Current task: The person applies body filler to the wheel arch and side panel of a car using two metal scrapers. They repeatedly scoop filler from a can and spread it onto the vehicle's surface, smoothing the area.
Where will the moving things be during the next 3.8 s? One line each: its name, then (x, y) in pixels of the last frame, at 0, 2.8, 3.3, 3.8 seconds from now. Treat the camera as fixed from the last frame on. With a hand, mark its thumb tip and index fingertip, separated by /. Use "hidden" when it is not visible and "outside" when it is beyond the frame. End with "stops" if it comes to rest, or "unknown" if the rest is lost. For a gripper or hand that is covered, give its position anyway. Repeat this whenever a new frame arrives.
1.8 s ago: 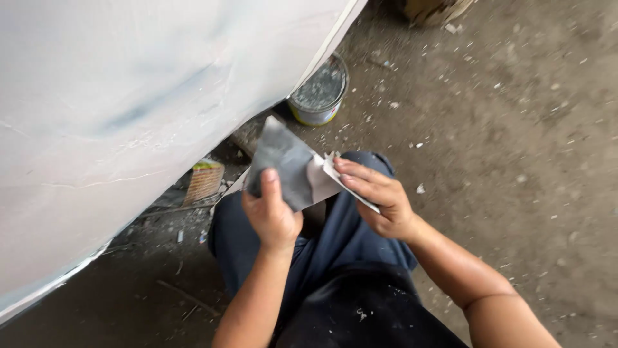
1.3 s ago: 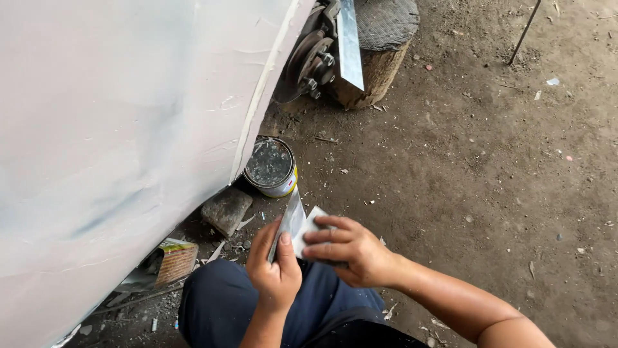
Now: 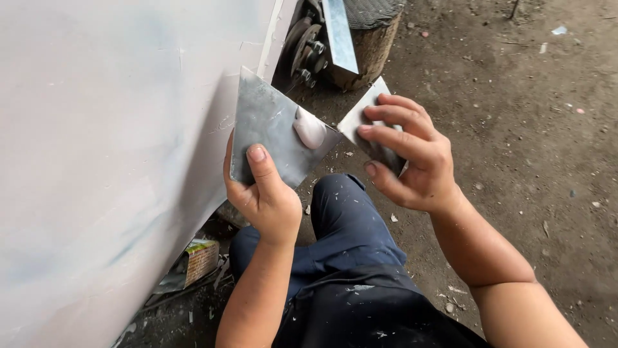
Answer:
wide metal scraper with filler blob: (275, 130) (147, 199) (141, 216) (146, 208)
metal spreading scraper: (375, 126) outside hidden hidden
left hand: (254, 148)/(253, 122) (132, 227)/(99, 201) (131, 233)/(122, 211) (133, 228)/(121, 196)
right hand: (372, 165)/(364, 128) outside unknown

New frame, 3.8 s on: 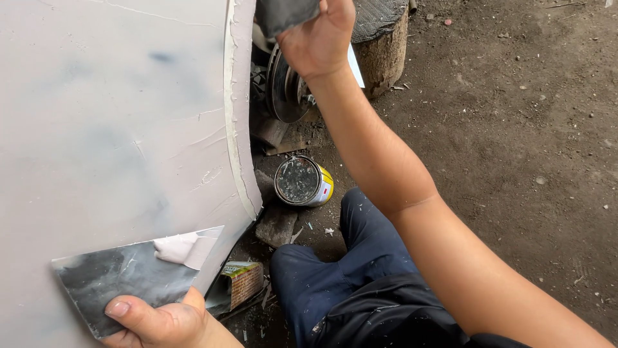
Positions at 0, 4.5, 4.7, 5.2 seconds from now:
wide metal scraper with filler blob: (133, 276) hidden hidden (231, 240)
metal spreading scraper: hidden outside (300, 3) (303, 205)

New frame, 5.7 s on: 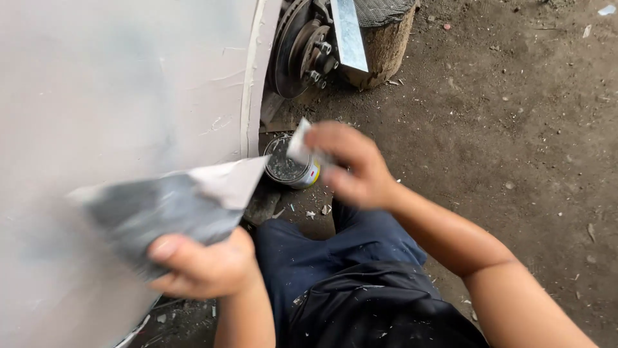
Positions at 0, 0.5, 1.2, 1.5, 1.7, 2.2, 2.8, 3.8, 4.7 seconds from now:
wide metal scraper with filler blob: (172, 213) (117, 251) (121, 244) (123, 243) (130, 242) (232, 184) (118, 243) (120, 246) (128, 252)
metal spreading scraper: (307, 145) (305, 11) (310, 19) (312, 22) (308, 35) (295, 155) (312, 44) hidden (289, 134)
left hand: (162, 244)/(142, 212) (99, 283)/(72, 256) (100, 277)/(72, 253) (107, 275)/(83, 249) (111, 273)/(81, 250) (217, 206)/(227, 194) (99, 273)/(52, 256) (105, 281)/(70, 256) (114, 284)/(73, 269)
right hand: (330, 166)/(312, 136) outside/(322, 2) outside/(330, 10) (300, 14)/outside (291, 46)/(304, 7) (305, 203)/(286, 171) (335, 28)/(318, 21) (317, 30)/(322, 45) (289, 165)/(284, 134)

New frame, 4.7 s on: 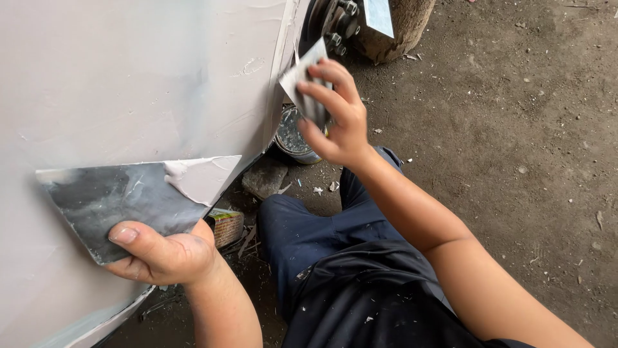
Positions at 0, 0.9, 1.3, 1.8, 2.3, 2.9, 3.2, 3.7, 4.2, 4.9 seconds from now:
wide metal scraper with filler blob: (135, 201) (206, 196) (124, 226) (114, 233) (203, 197) (85, 262) (87, 261) (197, 208) (126, 233) (127, 241)
metal spreading scraper: (307, 87) (314, 159) (275, 73) (266, 121) (283, 165) (254, 111) (246, 131) (288, 139) (281, 126) (252, 131)
left hand: (122, 232)/(78, 214) (200, 223)/(173, 187) (110, 247)/(67, 212) (107, 255)/(59, 223) (211, 220)/(198, 193) (78, 287)/(11, 271) (75, 290)/(16, 267) (194, 233)/(181, 209) (122, 261)/(70, 246) (118, 262)/(70, 235)
right hand: (305, 122)/(302, 86) (331, 196)/(310, 173) (300, 94)/(281, 59) (274, 142)/(259, 120) (291, 203)/(271, 182) (280, 131)/(257, 100) (263, 150)/(247, 127) (300, 174)/(287, 142) (305, 149)/(285, 128) (262, 151)/(246, 132)

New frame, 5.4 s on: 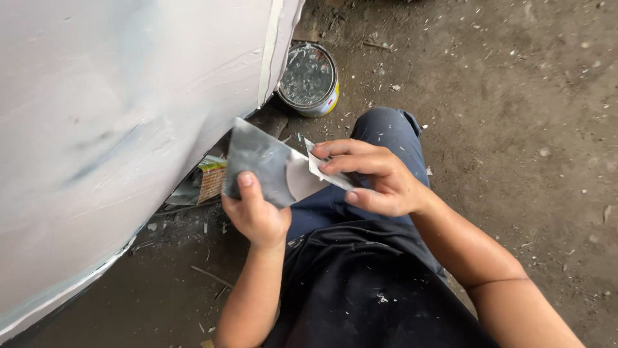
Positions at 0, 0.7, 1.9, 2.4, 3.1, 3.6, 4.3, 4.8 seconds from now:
wide metal scraper with filler blob: (266, 166) (338, 167) (311, 164) (384, 199) (292, 211) (284, 215) (292, 212) (290, 212)
metal spreading scraper: (328, 168) (382, 155) (386, 166) (405, 139) (322, 97) (309, 106) (313, 100) (317, 93)
left hand: (244, 176)/(249, 154) (309, 168)/(318, 150) (278, 166)/(289, 132) (359, 185)/(373, 173) (263, 208)/(270, 192) (256, 214)/(263, 196) (266, 208)/(270, 190) (265, 209)/(270, 192)
right hand: (353, 196)/(329, 172) (425, 183)/(397, 140) (409, 191)/(391, 162) (472, 149)/(426, 113) (358, 106)/(342, 103) (346, 113)/(327, 112) (340, 86)/(335, 82) (345, 82)/(342, 71)

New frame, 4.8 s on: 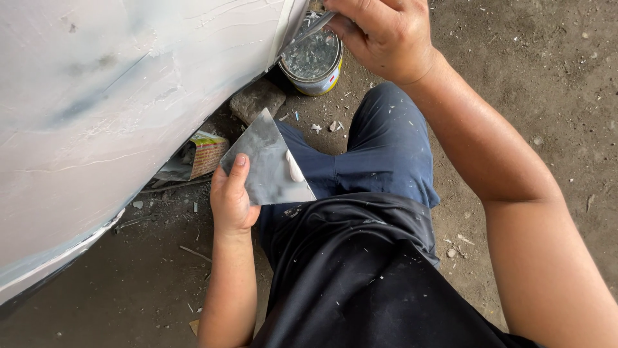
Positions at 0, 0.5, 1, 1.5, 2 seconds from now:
wide metal scraper with filler blob: (267, 164) (232, 168) (212, 158) stops
metal spreading scraper: (309, 31) (318, 39) (323, 41) (324, 37) (331, 29)
left hand: (241, 156)/(249, 142) (208, 173)/(209, 149) (186, 161)/(196, 121) stops
right hand: (339, 26)/(337, 7) (360, 42)/(352, 42) (358, 45)/(347, 44) (357, 29)/(355, 23) (365, 22)/(367, 11)

